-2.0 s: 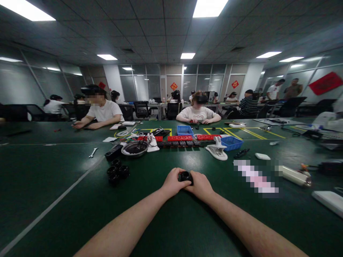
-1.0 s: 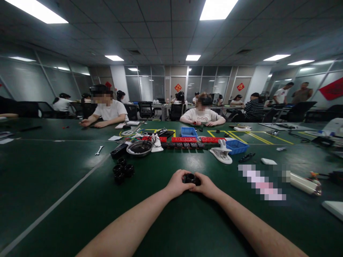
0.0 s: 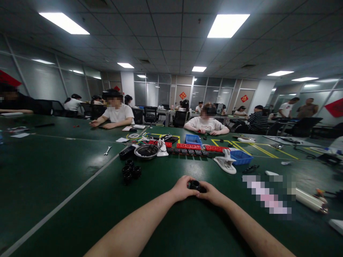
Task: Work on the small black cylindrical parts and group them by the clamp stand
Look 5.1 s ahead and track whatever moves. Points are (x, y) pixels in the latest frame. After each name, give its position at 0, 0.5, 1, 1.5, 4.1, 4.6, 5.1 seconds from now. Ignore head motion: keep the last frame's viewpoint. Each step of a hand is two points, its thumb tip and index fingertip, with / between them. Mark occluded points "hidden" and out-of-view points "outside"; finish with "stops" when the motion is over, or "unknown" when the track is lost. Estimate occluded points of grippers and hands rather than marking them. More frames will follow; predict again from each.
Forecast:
right hand: (197, 195)/(193, 187) (194, 192)/(198, 188) (196, 197)/(192, 183) (198, 194)/(195, 187) (201, 179)/(202, 167) (198, 183)/(200, 172) (204, 178)/(199, 173)

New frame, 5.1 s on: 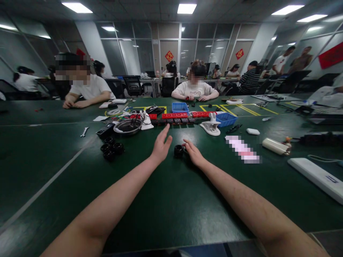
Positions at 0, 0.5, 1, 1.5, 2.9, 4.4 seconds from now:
right hand: (184, 144)/(181, 140) (178, 158)/(177, 153) (176, 156)/(178, 148) (178, 160)/(175, 152) (177, 157)/(180, 153) (180, 160)/(177, 152)

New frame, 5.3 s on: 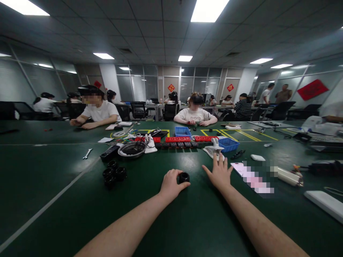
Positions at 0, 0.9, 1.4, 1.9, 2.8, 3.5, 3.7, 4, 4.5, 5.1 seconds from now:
right hand: (203, 165)/(215, 154) (224, 157)/(226, 163) (247, 164)/(242, 160) unknown

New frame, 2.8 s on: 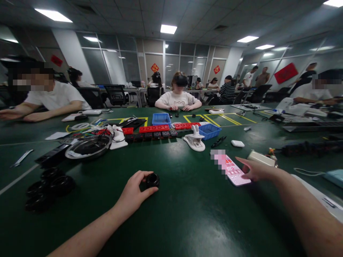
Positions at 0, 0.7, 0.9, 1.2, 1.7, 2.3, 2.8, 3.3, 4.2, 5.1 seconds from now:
small black cylindrical part: (152, 181) (153, 181) (153, 180) (153, 180) (148, 183) (148, 185) (146, 187) (148, 183) (148, 185) (146, 186)
left hand: (156, 186)/(154, 174) (156, 186)/(154, 174) (156, 186)/(154, 174) (156, 186)/(154, 175) (153, 191)/(150, 176) (150, 196)/(146, 180) (147, 197)/(148, 179) (152, 191)/(144, 179) (151, 194)/(145, 180) (148, 197)/(149, 180)
right hand: (240, 177)/(237, 158) (224, 156)/(232, 150) (224, 157)/(232, 150) (237, 173)/(231, 155) (222, 161)/(213, 165) (146, 196)/(151, 187) (147, 199)/(145, 187) (148, 189)/(155, 185) (149, 193)/(154, 186) (149, 197)/(147, 187)

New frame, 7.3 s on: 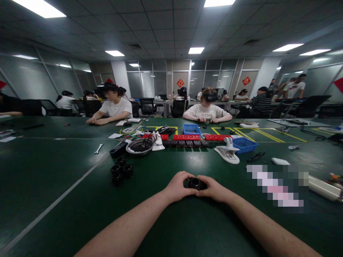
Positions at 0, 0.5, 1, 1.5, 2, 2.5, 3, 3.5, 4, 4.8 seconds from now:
left hand: (199, 194)/(196, 181) (197, 191)/(195, 179) (198, 192)/(198, 178) (198, 190)/(195, 178) (196, 190)/(196, 178) (197, 189)/(199, 178) (197, 185)/(193, 177) (197, 189)/(197, 174) stops
right hand: (197, 194)/(195, 186) (193, 195)/(192, 180) (199, 194)/(193, 185) (195, 192)/(198, 185) (198, 194)/(191, 183) (198, 193)/(193, 184) (191, 189)/(196, 181) (197, 192)/(192, 184) (198, 193)/(192, 185) (195, 195)/(192, 183)

